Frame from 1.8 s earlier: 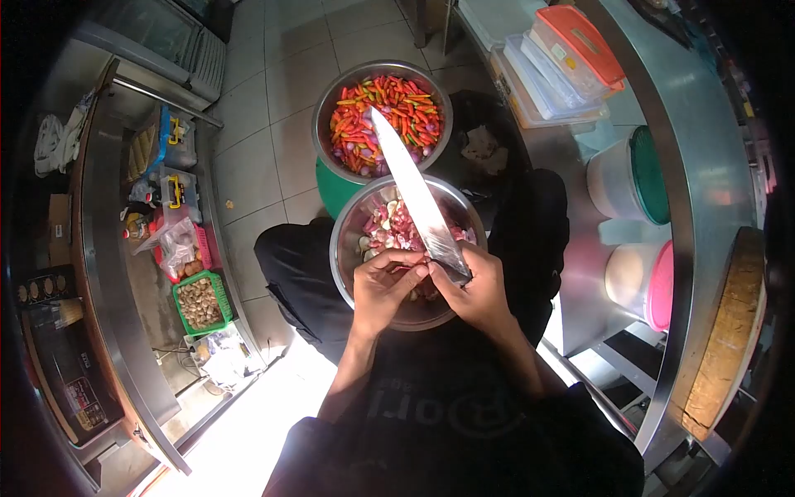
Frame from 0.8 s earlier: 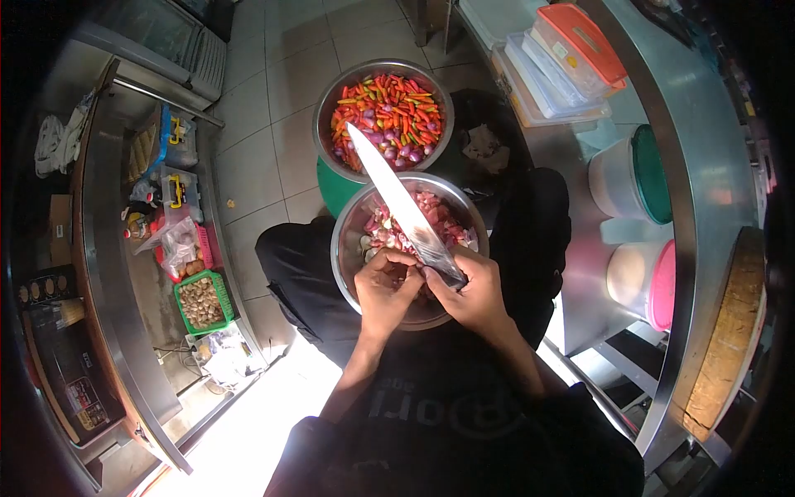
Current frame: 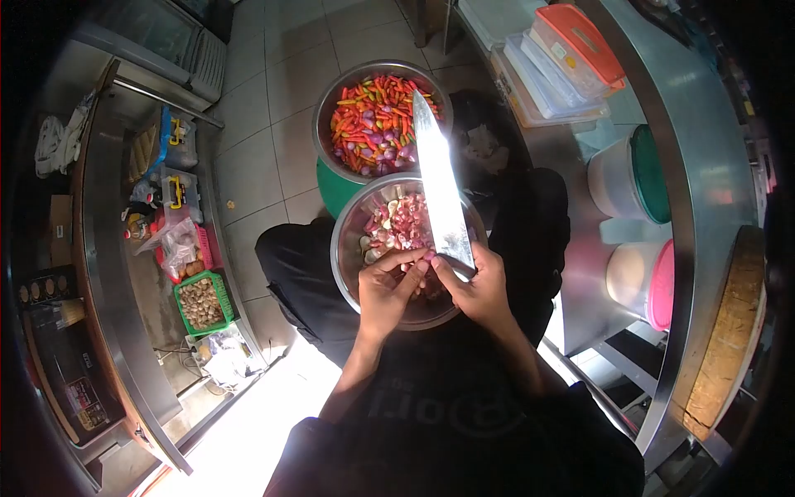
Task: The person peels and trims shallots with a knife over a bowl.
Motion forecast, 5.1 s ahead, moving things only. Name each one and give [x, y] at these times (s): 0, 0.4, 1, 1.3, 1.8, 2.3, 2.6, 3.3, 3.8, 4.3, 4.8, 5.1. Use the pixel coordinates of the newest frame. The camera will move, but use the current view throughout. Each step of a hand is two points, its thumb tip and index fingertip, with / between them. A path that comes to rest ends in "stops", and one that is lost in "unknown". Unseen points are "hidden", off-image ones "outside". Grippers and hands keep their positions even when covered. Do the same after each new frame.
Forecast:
large kitchen knife: [442, 195] [436, 196] [420, 203] [420, 202] [430, 200] [436, 197] [417, 205] [402, 215] [416, 206] stops

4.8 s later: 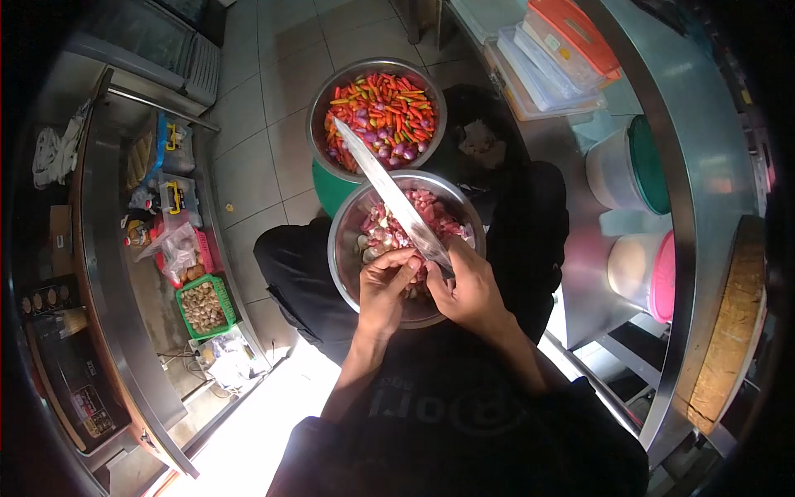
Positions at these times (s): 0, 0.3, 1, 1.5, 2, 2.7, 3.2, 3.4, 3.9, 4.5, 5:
large kitchen knife: [401, 207] [406, 205] [402, 201] [418, 211] [444, 196] [424, 208] [425, 210] [428, 209] [425, 208] [411, 214] [421, 208]
small purple shallot: [420, 258] [421, 258] [419, 260] [416, 260] [411, 262] [403, 259] [410, 257] [411, 258] [413, 259] [416, 259] [422, 256]
left hand: [414, 264]/[414, 251] [414, 266]/[415, 253] [415, 263]/[416, 249] [416, 261]/[414, 250] [406, 269]/[412, 254] [397, 267]/[402, 253] [402, 267]/[406, 255] [402, 268]/[405, 256] [404, 264]/[406, 254] [409, 265]/[405, 256] [409, 269]/[411, 253]
right hand: [431, 267]/[440, 253] [433, 263]/[443, 252] [433, 267]/[446, 259] [434, 264]/[444, 247] [447, 257]/[450, 234] [431, 263]/[439, 245] [430, 267]/[439, 247] [429, 269]/[440, 245] [431, 267]/[439, 237] [423, 269]/[425, 242] [430, 270]/[436, 235]

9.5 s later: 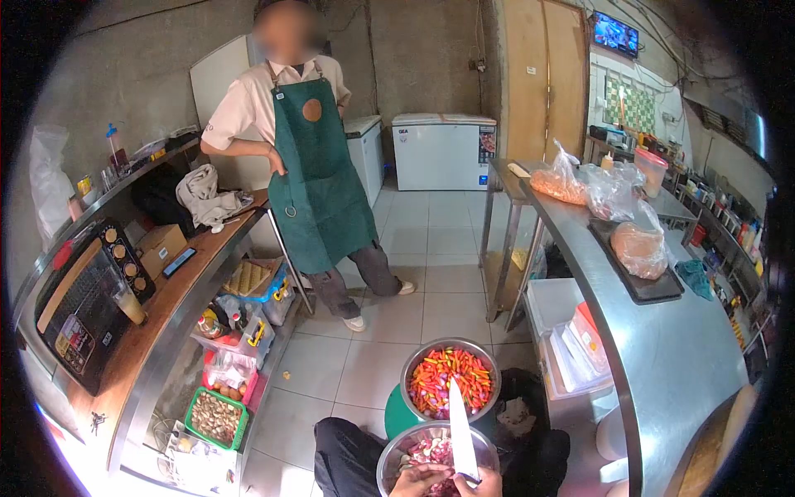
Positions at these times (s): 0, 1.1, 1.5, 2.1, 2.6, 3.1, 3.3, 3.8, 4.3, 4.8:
large kitchen knife: [462, 440] [457, 441] [459, 440] [461, 431] [469, 425] [459, 428] [455, 427] [462, 425] [453, 433] [454, 432]

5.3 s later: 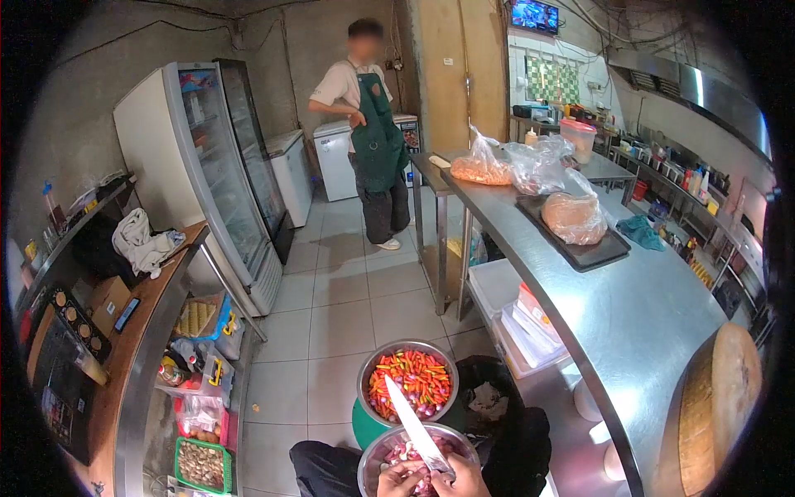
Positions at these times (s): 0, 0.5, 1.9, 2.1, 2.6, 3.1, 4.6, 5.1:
large kitchen knife: [419, 434] [416, 438] [426, 437] [419, 438] [424, 435] [428, 433] [449, 432] [437, 431]
small purple shallot: [426, 468] [426, 472] [423, 472] [423, 474] [427, 473] [430, 471] [395, 394] hidden
left hand: [424, 474]/[425, 464] [427, 474]/[430, 467] [421, 476]/[423, 467] [420, 476]/[423, 468] [427, 474]/[427, 468] [427, 475]/[428, 466] [406, 397]/[401, 394] [397, 465]/[407, 455]

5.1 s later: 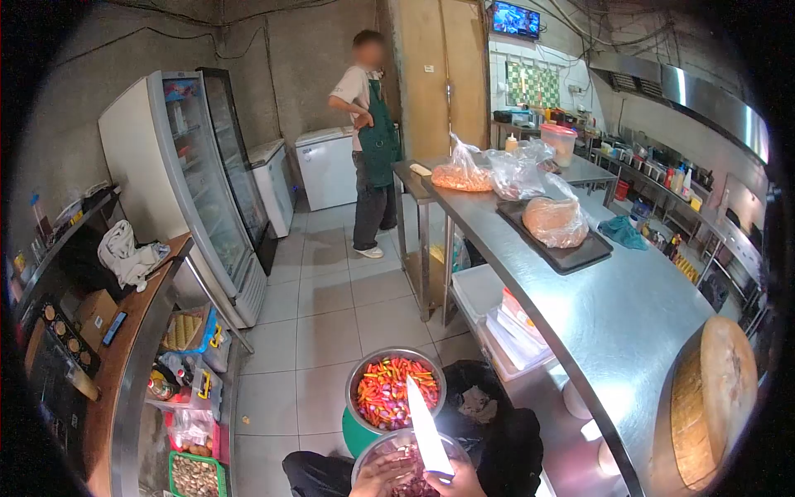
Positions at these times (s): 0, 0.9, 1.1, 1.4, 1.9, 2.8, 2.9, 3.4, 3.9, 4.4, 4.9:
left hand: [390, 471]/[399, 461] [419, 486]/[419, 482] [411, 482]/[412, 480] [415, 485]/[416, 482] [417, 482]/[417, 477] stops

